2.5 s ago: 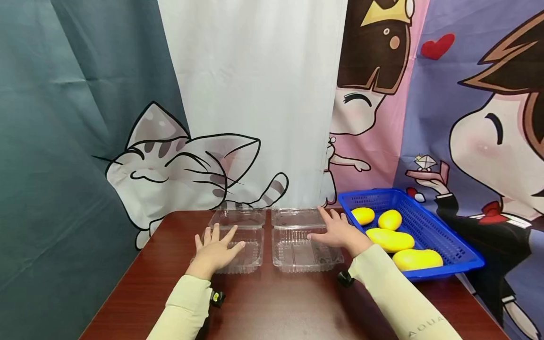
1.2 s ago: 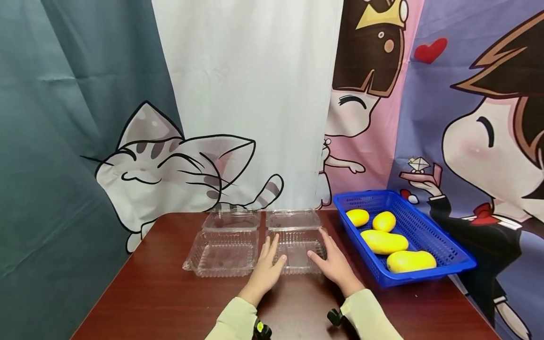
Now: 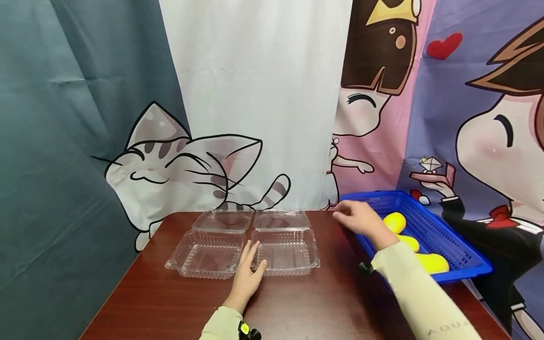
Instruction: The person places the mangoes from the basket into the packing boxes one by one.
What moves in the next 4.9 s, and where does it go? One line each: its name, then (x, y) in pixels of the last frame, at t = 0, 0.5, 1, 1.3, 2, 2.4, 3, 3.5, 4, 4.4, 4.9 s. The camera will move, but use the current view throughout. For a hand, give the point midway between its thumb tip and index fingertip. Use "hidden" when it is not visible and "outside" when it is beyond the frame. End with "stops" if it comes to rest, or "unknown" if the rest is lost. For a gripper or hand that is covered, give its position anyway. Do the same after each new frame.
small yellow mango: (366, 219) (366, 219) (360, 217) (364, 222) (356, 195) (337, 203) (305, 221) (295, 233) (284, 247) (276, 252) (273, 251)
right hand: (333, 213) (361, 211) (358, 221) (364, 225) (353, 195) (327, 195) (296, 210) (289, 221) (280, 239) (276, 249) (278, 246)

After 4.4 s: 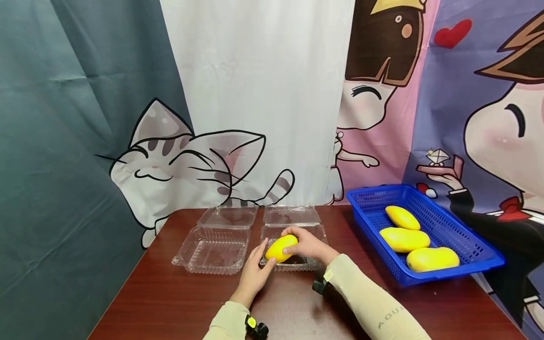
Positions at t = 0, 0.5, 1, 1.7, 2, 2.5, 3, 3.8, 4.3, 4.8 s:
large yellow mango: (405, 240) (405, 240) (405, 240) (405, 240) (405, 240) (409, 240) (399, 236) (389, 196) (350, 204) (314, 235)
right hand: (281, 245) (283, 242) (283, 237) (343, 206) (366, 207) (386, 238) (394, 242) (376, 189) (333, 199) (304, 226)

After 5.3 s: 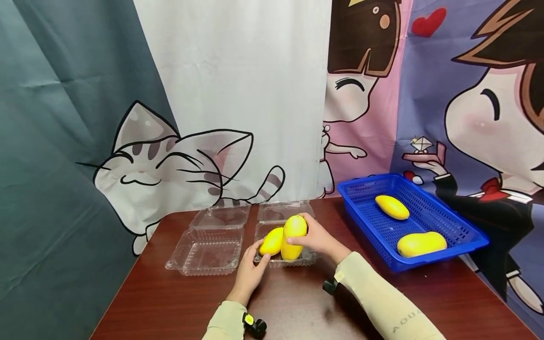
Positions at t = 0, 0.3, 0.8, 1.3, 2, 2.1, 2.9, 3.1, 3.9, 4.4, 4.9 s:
clear plastic clamshell box: (287, 234) (287, 234) (287, 234) (289, 234) (288, 234) (287, 234) (291, 235) (291, 235) (293, 247) (293, 242) (296, 246)
small yellow mango: (273, 242) (273, 242) (273, 242) (273, 242) (269, 245) (268, 245) (275, 243) (275, 243) (278, 257) stops
large yellow mango: (294, 237) (297, 238) (294, 246) (292, 247) (294, 248) (294, 248) (294, 248) (300, 243) (304, 258) stops
left hand: (266, 249) (265, 248) (264, 249) (264, 248) (263, 247) (264, 248) (256, 240) (252, 236) (257, 238) (249, 232) (252, 221)
right hand: (290, 230) (295, 234) (300, 245) (300, 246) (269, 238) (268, 239) (317, 213) (321, 220) (318, 229) (321, 224) (326, 214)

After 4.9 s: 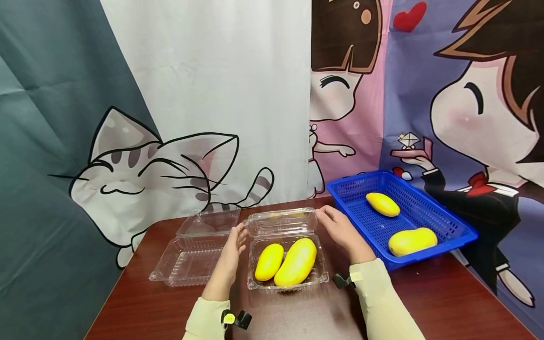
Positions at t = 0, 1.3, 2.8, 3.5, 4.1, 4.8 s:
clear plastic clamshell box: (286, 250) (283, 233) (278, 233) (279, 232) (291, 219) (305, 208)
small yellow mango: (269, 263) (268, 237) (263, 236) (263, 234) (274, 224) (288, 211)
large yellow mango: (296, 263) (292, 233) (287, 234) (287, 233) (298, 219) (310, 210)
left hand: (239, 227) (251, 240) (248, 246) (249, 244) (256, 245) (142, 235)
right hand: (316, 216) (313, 230) (312, 236) (310, 229) (291, 230) (303, 222)

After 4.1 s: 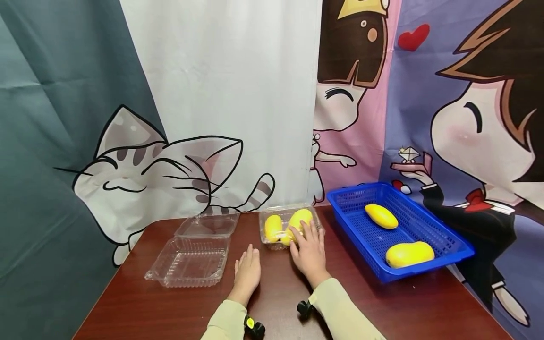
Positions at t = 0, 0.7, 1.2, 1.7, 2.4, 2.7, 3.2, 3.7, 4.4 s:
clear plastic clamshell box: (290, 225) (304, 214) stops
clear plastic clamshell box: (196, 251) (196, 251) (201, 250) (219, 251) (239, 254) (242, 253) stops
small yellow mango: (273, 229) (288, 217) stops
large yellow mango: (298, 225) (310, 216) stops
slender yellow mango: (381, 216) (381, 216) (381, 216) (381, 216) (381, 216) (381, 216) (381, 216) (374, 213) (366, 195)
left hand: (254, 249) (142, 232) (157, 256) (180, 263) (198, 258) (205, 250) (208, 254) stops
right hand: (290, 236) (302, 228) (300, 233) (285, 246) (286, 242) (306, 211) (360, 202) (376, 213) (366, 191)

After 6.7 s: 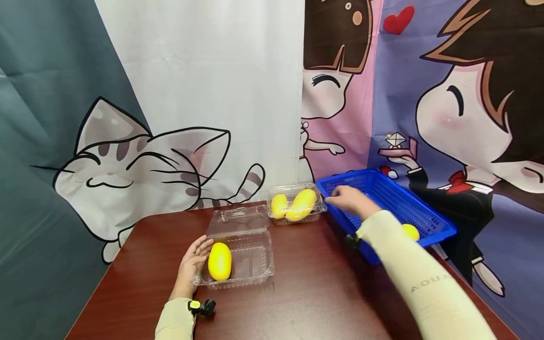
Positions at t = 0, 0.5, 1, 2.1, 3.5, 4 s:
large plump yellow mango: (409, 232) (396, 235) (383, 238) (253, 239) (239, 255) (236, 251)

